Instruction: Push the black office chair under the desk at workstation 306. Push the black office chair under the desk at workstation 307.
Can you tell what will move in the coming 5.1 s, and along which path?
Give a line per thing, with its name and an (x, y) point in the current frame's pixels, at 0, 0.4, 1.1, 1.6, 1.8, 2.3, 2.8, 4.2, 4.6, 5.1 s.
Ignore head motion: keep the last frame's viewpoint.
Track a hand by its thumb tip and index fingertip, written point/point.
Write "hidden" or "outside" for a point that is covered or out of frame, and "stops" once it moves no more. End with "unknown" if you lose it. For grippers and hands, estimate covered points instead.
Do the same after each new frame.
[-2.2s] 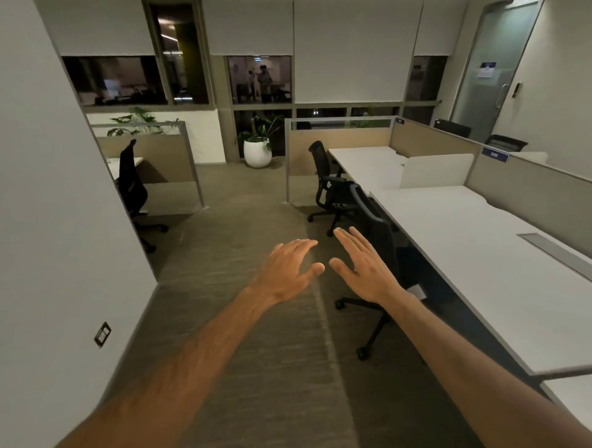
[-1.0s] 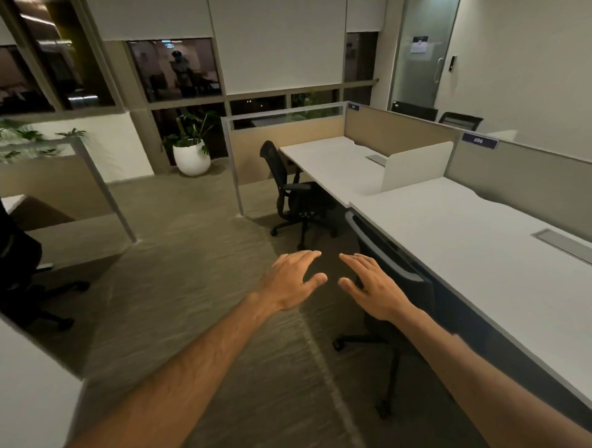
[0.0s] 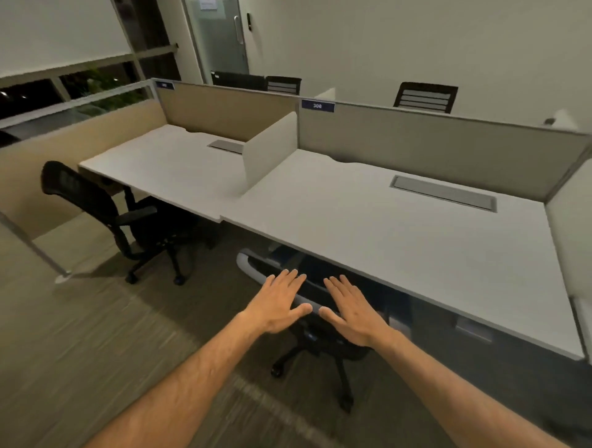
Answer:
black office chair with grey trim: (314, 319) (314, 319) (314, 311) (321, 300) (324, 292) (329, 280) (326, 276) hidden hidden hidden
left hand: (310, 304)/(302, 273) (291, 295)/(296, 271) (284, 280)/(292, 265) (296, 261)/(301, 250) (302, 251)/(306, 242) (311, 236)/(313, 229) (307, 232)/(308, 224) outside outside outside
right hand: (320, 308)/(326, 278) (317, 305)/(328, 286) (330, 297)/(344, 290) (339, 276)/(351, 272) (344, 265)/(356, 263) (350, 248)/(361, 249) (336, 239)/(347, 241) outside outside outside

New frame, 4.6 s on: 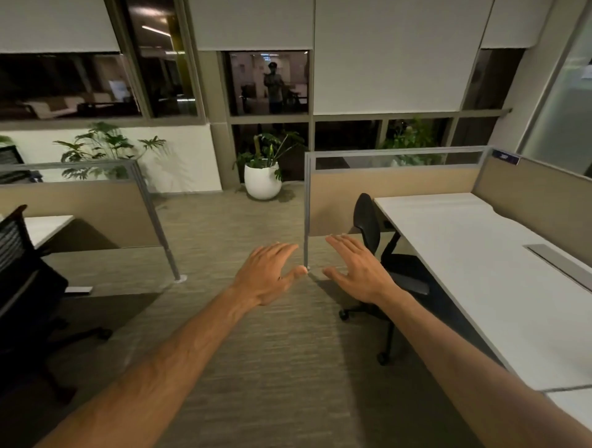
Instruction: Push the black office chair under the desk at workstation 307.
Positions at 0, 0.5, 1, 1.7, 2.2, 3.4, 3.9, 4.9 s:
black mesh office chair: (387, 263) (387, 263) (387, 263) (387, 263) (387, 263) (382, 279) (384, 284) (386, 287)
left hand: (304, 267)/(294, 244) (297, 222)/(290, 211) (295, 190)/(294, 184) (321, 173)/(322, 169) (350, 186)/(357, 184) (361, 201)/(368, 208) (360, 206)/(367, 216) (374, 214)/(380, 221)
right hand: (324, 266)/(328, 235) (309, 223)/(314, 202) (300, 193)/(310, 180) (325, 175)/(332, 167) (351, 190)/(362, 186) (356, 213)/(363, 224) (368, 223)/(372, 233) (388, 224)/(391, 239)

